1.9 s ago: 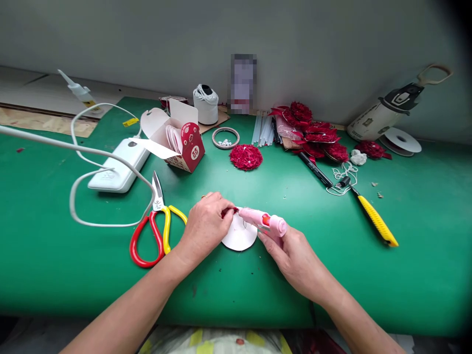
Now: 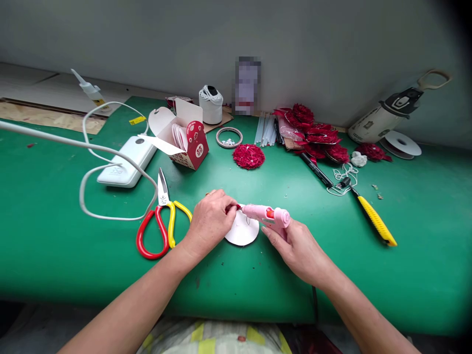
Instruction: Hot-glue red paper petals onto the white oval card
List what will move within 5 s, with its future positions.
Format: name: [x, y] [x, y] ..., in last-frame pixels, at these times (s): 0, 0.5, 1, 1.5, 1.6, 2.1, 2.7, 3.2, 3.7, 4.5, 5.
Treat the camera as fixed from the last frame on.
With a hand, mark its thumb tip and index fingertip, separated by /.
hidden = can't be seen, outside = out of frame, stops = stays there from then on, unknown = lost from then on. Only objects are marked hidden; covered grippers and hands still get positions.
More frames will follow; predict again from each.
right hand: [265, 228]/[252, 210] [265, 229]/[252, 209] [267, 227]/[252, 208] [268, 230]/[254, 211] [267, 229]/[254, 212] [270, 230]/[256, 209] [267, 230]/[265, 234] [266, 226]/[272, 238] [266, 223]/[270, 234] [265, 223]/[273, 235] [266, 223]/[267, 233]

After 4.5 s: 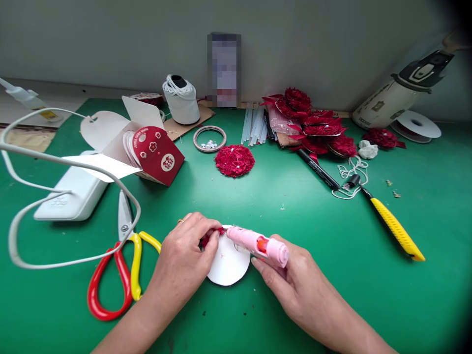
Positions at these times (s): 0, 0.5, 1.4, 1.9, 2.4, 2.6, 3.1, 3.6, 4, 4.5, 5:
pink hot glue gun: [262, 247] [260, 248] [259, 244] [259, 245] [259, 241] [260, 240] [260, 237] [268, 237] [259, 237] [264, 237] [263, 238]
left hand: [216, 231]/[222, 231] [216, 231]/[222, 232] [216, 232]/[223, 232] [214, 232]/[223, 232] [220, 236]/[223, 233] [217, 241]/[223, 233] [219, 232]/[221, 234] stops
right hand: [257, 259]/[268, 273] [257, 259]/[260, 270] [259, 262]/[248, 255] [258, 265]/[243, 249] [257, 261]/[240, 234] [256, 259]/[236, 231] [258, 258]/[238, 231] [264, 256]/[242, 231] [257, 255]/[237, 229] [262, 257]/[241, 229] [260, 257]/[239, 234]

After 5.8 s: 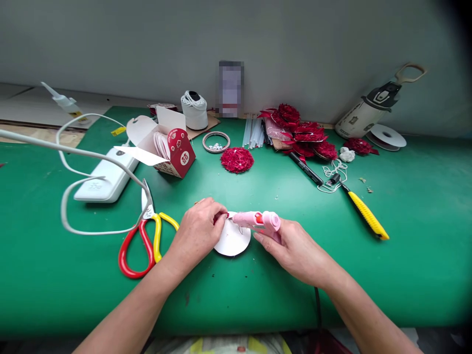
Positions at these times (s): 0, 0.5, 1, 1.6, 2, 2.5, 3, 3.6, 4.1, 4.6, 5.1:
pink hot glue gun: [259, 221] [271, 225] [263, 225] [317, 195] [298, 177] [294, 177] stops
left hand: [222, 214]/[226, 217] [222, 216]/[227, 217] [224, 215]/[227, 217] [222, 226]/[228, 218] [221, 224]/[229, 203] [220, 189]/[224, 190] [231, 185]/[236, 188] [251, 221]/[256, 222] [249, 219]/[253, 221] [255, 220]/[254, 216] [254, 221]/[253, 220]
right hand: [259, 234]/[245, 220] [265, 238]/[246, 220] [264, 234]/[261, 237] [305, 204]/[307, 205] [287, 183]/[290, 184] [286, 181]/[288, 178] [352, 200]/[335, 209] [283, 186]/[284, 203] [282, 192]/[282, 205] [276, 198]/[278, 203] [275, 197]/[273, 203]

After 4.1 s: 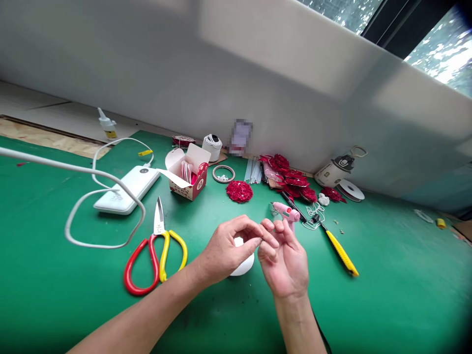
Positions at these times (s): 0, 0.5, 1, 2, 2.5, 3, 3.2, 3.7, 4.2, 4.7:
left hand: [259, 239]/[263, 241] [264, 240]/[264, 236] [265, 240]/[263, 240] [259, 241]/[264, 239] [256, 244]/[266, 242] [236, 208]/[241, 209] [240, 211]/[243, 211] [245, 219]/[246, 219] [247, 221]/[247, 221] [250, 224]/[250, 224]
right hand: [283, 221]/[284, 231] [279, 225]/[282, 229] [279, 224]/[277, 228] [278, 225]/[276, 227] [281, 224]/[276, 227] [289, 225]/[290, 227] [291, 225]/[291, 228] [290, 228]/[285, 228] [309, 256]/[293, 287] [310, 235]/[318, 271]

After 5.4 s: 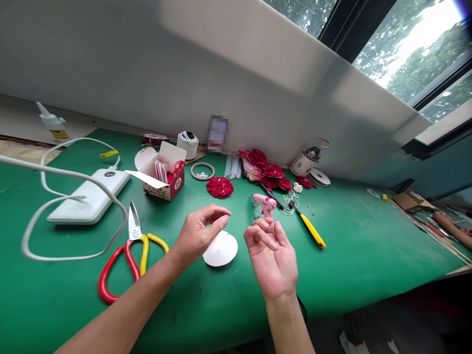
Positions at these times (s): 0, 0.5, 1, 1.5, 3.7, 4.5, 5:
red petal strip: hidden hidden hidden hidden hidden [165, 150] [219, 199]
left hand: [230, 218]/[231, 218] [232, 221]/[229, 236] [228, 212]/[225, 220] [227, 212]/[219, 220] [173, 184]/[168, 177] [162, 145]/[161, 150] [221, 193]/[217, 199]
right hand: [273, 221]/[276, 224] [278, 216]/[269, 211] [242, 213]/[228, 201] [240, 215]/[228, 200] [203, 199]/[197, 200] [186, 177]/[184, 169] [220, 203]/[222, 206]

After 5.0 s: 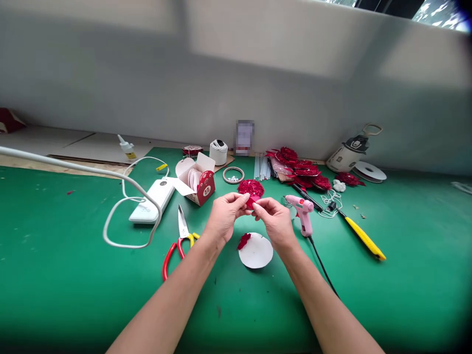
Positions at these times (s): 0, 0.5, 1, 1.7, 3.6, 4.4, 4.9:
pink hot glue gun: [302, 207] [302, 207] [302, 207] [302, 207] [304, 204] [272, 215] [272, 216]
red petal strip: [251, 202] [255, 203] [251, 210] [251, 213] [239, 202] [242, 201] [244, 202]
left hand: [252, 195]/[249, 201] [224, 188]/[225, 192] [232, 202]/[234, 206] [247, 207]/[247, 213] [241, 198]/[237, 209] [243, 198]/[238, 212] [244, 199]/[241, 211]
right hand: [252, 205]/[254, 208] [258, 203]/[260, 207] [254, 211]/[256, 215] [255, 217]/[257, 219] [297, 207]/[297, 210] [269, 224]/[263, 219] [268, 224]/[262, 214]

